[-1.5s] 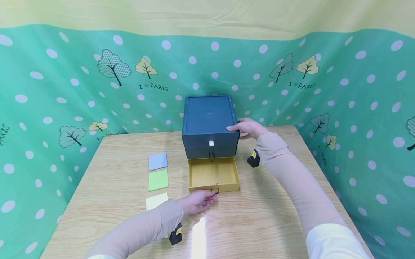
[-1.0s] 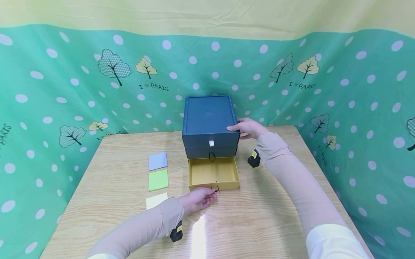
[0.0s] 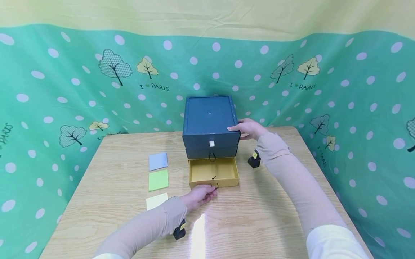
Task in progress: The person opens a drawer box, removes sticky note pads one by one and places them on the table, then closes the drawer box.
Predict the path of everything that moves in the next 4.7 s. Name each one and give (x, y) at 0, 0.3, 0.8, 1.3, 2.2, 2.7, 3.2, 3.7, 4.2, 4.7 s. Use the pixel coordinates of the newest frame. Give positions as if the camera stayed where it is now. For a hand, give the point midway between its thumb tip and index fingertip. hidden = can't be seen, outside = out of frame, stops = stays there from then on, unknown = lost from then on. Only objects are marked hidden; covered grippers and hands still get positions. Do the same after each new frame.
yellow drawer with black loop handle: (214, 180) (214, 178) (214, 177) (213, 174) (214, 168) (214, 166) (214, 163) stops
left hand: (215, 191) (214, 189) (214, 186) (213, 183) (212, 176) (210, 173) (210, 171) stops

